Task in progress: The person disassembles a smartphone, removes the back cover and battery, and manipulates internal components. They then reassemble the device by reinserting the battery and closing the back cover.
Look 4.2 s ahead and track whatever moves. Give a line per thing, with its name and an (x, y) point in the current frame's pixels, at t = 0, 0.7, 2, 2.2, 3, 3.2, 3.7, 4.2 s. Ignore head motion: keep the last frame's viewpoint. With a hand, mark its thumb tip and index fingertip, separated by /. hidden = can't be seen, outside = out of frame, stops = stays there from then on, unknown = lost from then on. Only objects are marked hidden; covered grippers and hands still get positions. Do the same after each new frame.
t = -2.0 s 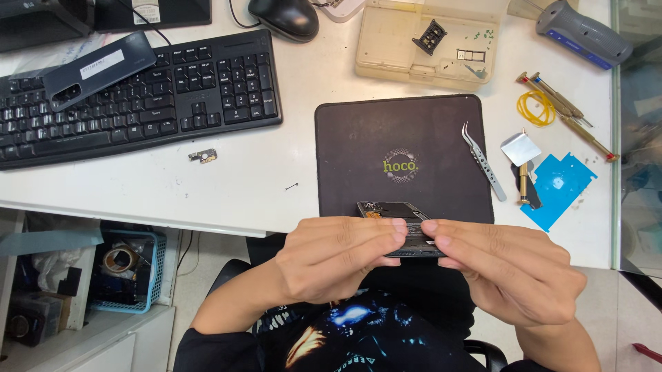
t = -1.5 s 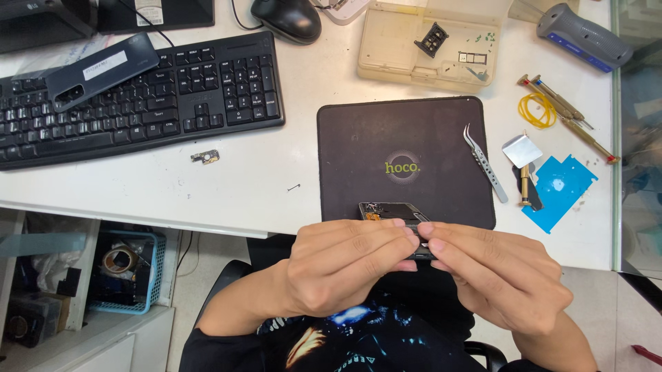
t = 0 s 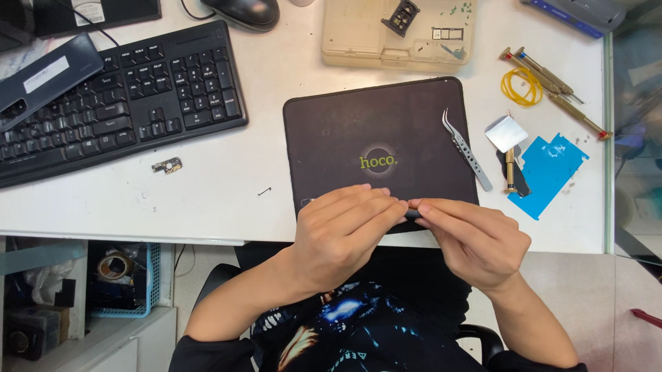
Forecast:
left hand: (394, 213)/(403, 202) (383, 220)/(381, 199) (376, 253)/(373, 203) (385, 253)/(384, 184) (383, 252)/(387, 188) (390, 251)/(395, 185) (393, 252)/(396, 179) (388, 257)/(395, 182)
right hand: (420, 212)/(425, 202) (420, 218)/(409, 207) (397, 252)/(398, 229) (398, 254)/(409, 188) (413, 253)/(416, 186) (417, 250)/(419, 190) (414, 250)/(420, 186) (411, 254)/(414, 179)

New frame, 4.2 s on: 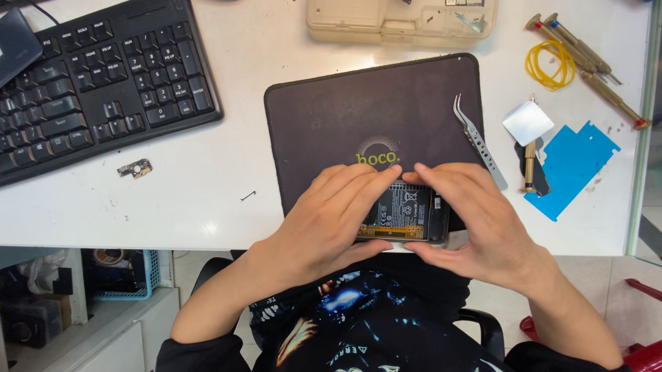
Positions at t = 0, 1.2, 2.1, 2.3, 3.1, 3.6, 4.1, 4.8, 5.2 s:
black smartphone without back cover: (380, 211) (381, 206) (378, 204) (377, 206) (397, 164) (392, 170) (388, 173) stops
left hand: (383, 251)/(392, 170) (386, 250)/(393, 165) (383, 249)/(399, 163) (381, 250)/(404, 168) (400, 167)/(374, 151) (400, 209)/(393, 184) (407, 212)/(399, 182) (410, 198)/(404, 180) (409, 201)/(401, 184)
right hand: (410, 245)/(416, 165) (405, 246)/(423, 162) (399, 245)/(415, 158) (398, 246)/(413, 158) (438, 163)/(437, 139) (456, 137)/(434, 139) (421, 209)/(429, 167) (417, 191)/(418, 171) (420, 198)/(424, 174)

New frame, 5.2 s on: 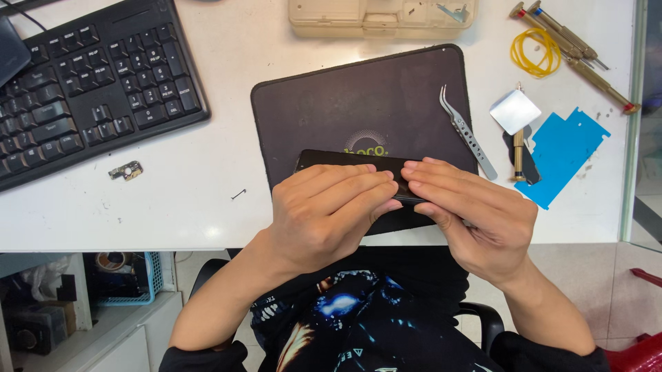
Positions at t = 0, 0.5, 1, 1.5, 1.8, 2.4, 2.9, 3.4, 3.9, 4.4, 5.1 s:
black smartphone without back cover: (379, 180) (383, 180) (384, 179) (383, 170) (379, 174) (376, 176) (373, 177) (373, 178) (392, 193) (402, 199) (390, 246)
left hand: (400, 205)/(391, 188) (403, 208)/(391, 188) (403, 205)/(394, 184) (388, 184)/(376, 171) (377, 200)/(372, 172) (360, 201)/(362, 167) (338, 199)/(339, 166) (321, 195)/(331, 171) (335, 219)/(333, 170) (323, 230)/(332, 209) (364, 316)/(337, 191)
right hand: (412, 201)/(414, 177) (410, 207)/(413, 179) (416, 196)/(416, 169) (426, 177)/(422, 158) (392, 190)/(400, 167) (403, 189)/(403, 171) (405, 191)/(405, 174) (405, 190)/(406, 174) (432, 202)/(433, 180) (478, 170)/(452, 165) (433, 205)/(404, 211)

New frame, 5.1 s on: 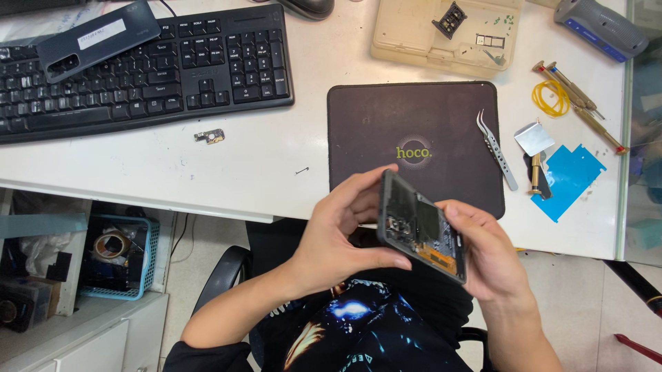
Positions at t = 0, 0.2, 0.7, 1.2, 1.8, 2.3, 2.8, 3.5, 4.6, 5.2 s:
black smartphone without back cover: (422, 227) (412, 227) (408, 218) (403, 220) (406, 221) (400, 213) (405, 220) (456, 209) (455, 201) (460, 180)
left hand: (407, 266)/(396, 165) (410, 275)/(408, 165) (410, 259)/(404, 171) (402, 258)/(406, 170) (403, 262)/(406, 174) (405, 253)/(401, 170) (413, 260)/(409, 167) (466, 246)/(446, 165) (465, 239)/(441, 157) (477, 206)/(458, 143)
right hand: (453, 208)/(428, 213) (452, 217)/(425, 209) (413, 276)/(417, 197) (406, 275)/(419, 200) (406, 274)/(419, 202) (395, 280)/(409, 234) (406, 263)/(410, 228) (467, 246)/(477, 205) (464, 235)/(476, 202) (472, 212)/(484, 167)

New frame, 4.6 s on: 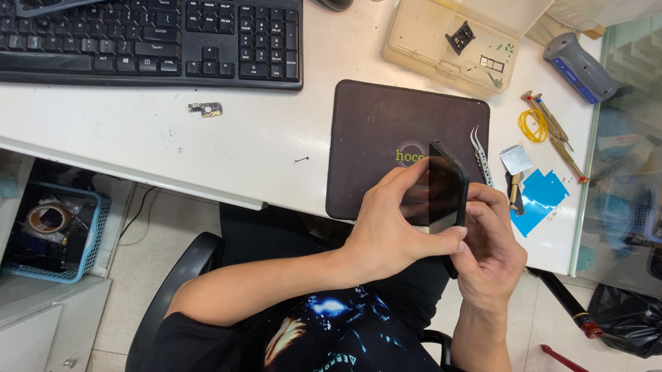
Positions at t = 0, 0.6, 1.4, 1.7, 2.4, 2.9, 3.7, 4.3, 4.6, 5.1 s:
black smartphone without back cover: (448, 204) (453, 185) (461, 180) (469, 194) (416, 189) (396, 201) (427, 172) (422, 175) (416, 177) (414, 168)
left hand: (461, 237)/(438, 162) (473, 208)/(454, 151) (481, 204)/(449, 143) (488, 233)/(450, 147) (443, 216)/(417, 140) (399, 237)/(395, 147) (391, 198)/(367, 136) (363, 195)/(406, 137) (373, 199)/(411, 149) (409, 173)/(410, 156)
right hand: (450, 237)/(464, 207) (460, 215)/(473, 176) (466, 204)/(477, 171) (481, 221)/(484, 190) (433, 222)/(441, 192) (397, 239)/(405, 204) (455, 170)/(460, 152) (439, 168)/(436, 147) (434, 175)/(433, 157) (423, 172)/(425, 159)

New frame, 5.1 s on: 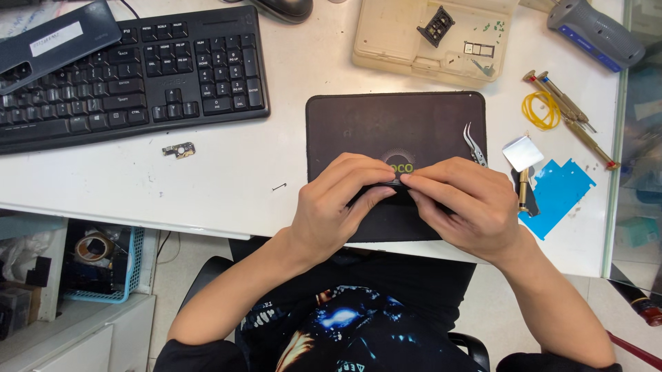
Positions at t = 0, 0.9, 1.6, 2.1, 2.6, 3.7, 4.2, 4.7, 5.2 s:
black smartphone without back cover: (396, 186) (392, 194) (388, 198) (395, 211) (397, 215) (400, 208) (401, 204) stops
left hand: (392, 191)/(389, 175) (383, 204)/(382, 186) (382, 208)/(375, 179) (382, 222)/(379, 205) (381, 233)/(377, 215) (383, 213)/(381, 204) (384, 208)/(381, 202) stops
right hand: (411, 186)/(407, 175) (415, 201)/(403, 194) (415, 204)/(402, 197) (403, 221)/(399, 215) (416, 244)/(403, 225) (411, 214)/(402, 207) (419, 205)/(405, 205) stops

